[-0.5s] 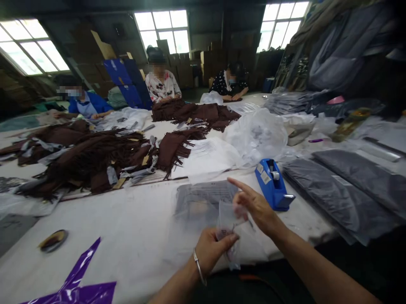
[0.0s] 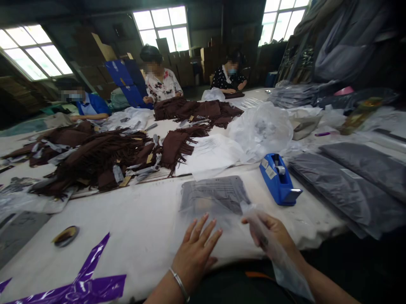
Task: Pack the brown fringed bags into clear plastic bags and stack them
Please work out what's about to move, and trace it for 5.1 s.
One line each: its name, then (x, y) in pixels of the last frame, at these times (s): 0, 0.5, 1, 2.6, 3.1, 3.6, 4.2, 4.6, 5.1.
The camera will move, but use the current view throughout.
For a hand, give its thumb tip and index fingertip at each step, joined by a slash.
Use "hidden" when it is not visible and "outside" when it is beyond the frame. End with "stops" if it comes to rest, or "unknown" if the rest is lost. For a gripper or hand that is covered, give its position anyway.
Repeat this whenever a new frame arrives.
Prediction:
clear plastic bag: (216, 215) (220, 210) (217, 219) (225, 211) (224, 214) (228, 222) (222, 225) (220, 220) (219, 219)
folded brown fringed bag: (213, 196) (214, 196) (213, 200) hidden hidden (217, 204) stops
left hand: (214, 247)/(221, 233) (205, 241)/(218, 226) (173, 263)/(192, 244) unknown
right hand: (247, 223)/(241, 227) (213, 195)/(213, 185) (220, 227)/(213, 214) (276, 232)/(270, 222) (279, 244)/(273, 232) (281, 236)/(276, 214) (279, 244)/(256, 226) (209, 231)/(195, 221) (275, 242)/(254, 237)

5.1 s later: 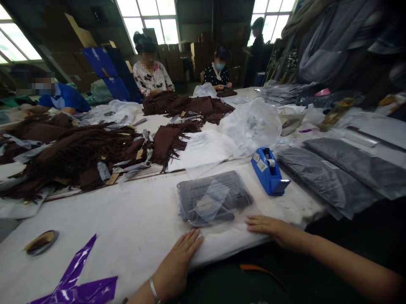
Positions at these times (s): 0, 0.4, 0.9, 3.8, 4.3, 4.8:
right hand: (267, 229)/(248, 225) (278, 229)/(252, 221) (273, 236)/(256, 221) (296, 173)/(296, 166) (274, 189)/(276, 171) (229, 204)/(216, 184)

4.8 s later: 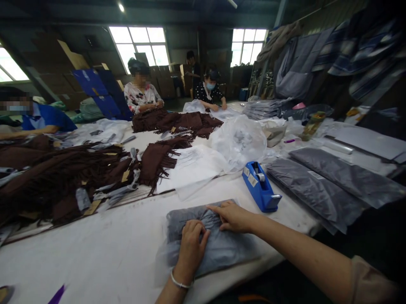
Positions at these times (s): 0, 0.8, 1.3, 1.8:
clear plastic bag: (208, 240) (208, 238) (201, 219) (208, 242)
folded brown fringed bag: (206, 234) (205, 234) (199, 217) (206, 237)
right hand: (222, 230)/(208, 207) (221, 237)/(205, 212) (222, 231)/(207, 205) (221, 213)/(220, 214)

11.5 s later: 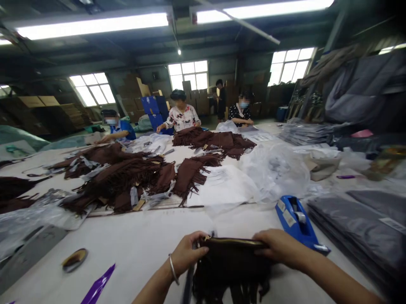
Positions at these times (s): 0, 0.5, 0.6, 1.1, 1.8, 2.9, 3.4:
brown fringed bag with zipper: (232, 265) (235, 225) (216, 202) (229, 248) (237, 254) (230, 247) (234, 253)
left hand: (207, 252)/(209, 244) (191, 217)/(199, 213) (184, 205)/(193, 200) (178, 288)/(189, 265) outside (183, 249)/(181, 231) (190, 261)/(195, 254)
right hand: (261, 252)/(254, 243) (242, 204)/(245, 205) (240, 197)/(240, 198) (250, 288)/(239, 264) (221, 291)/(199, 269) (219, 291)/(202, 283) (223, 297)/(207, 286)

